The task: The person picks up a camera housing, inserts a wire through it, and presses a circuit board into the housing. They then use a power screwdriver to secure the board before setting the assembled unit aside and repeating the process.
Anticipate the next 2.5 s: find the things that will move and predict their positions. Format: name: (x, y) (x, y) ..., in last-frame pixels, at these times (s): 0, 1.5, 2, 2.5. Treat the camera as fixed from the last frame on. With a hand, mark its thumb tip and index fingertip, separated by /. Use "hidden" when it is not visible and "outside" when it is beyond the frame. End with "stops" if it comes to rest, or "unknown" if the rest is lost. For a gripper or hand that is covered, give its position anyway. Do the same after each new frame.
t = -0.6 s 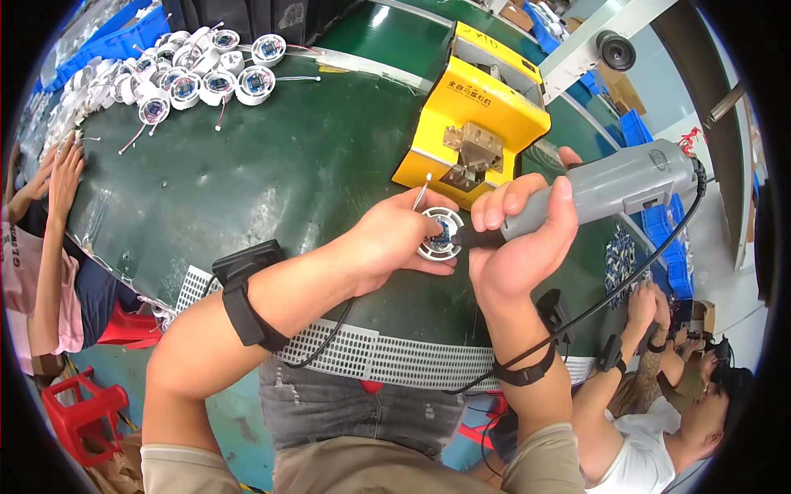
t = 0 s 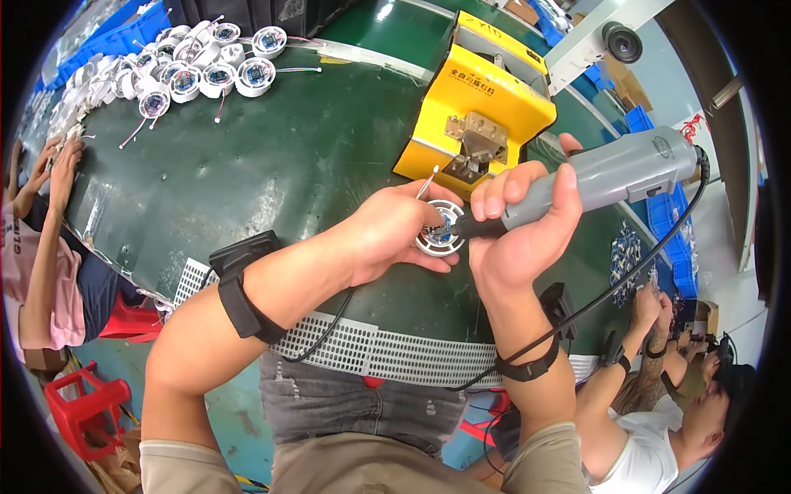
grey power screwdriver: (591, 180) (589, 173) (554, 171) (530, 131)
round white camera housing with circuit board and wire: (440, 228) (442, 233) (431, 226) (284, 52)
left hand: (442, 217)/(458, 209) (444, 222)/(457, 218) (446, 212)/(454, 209) (314, 151)/(298, 115)
right hand: (575, 168)/(559, 132) (546, 171)/(543, 129) (485, 189)/(505, 148) (499, 154)/(519, 140)

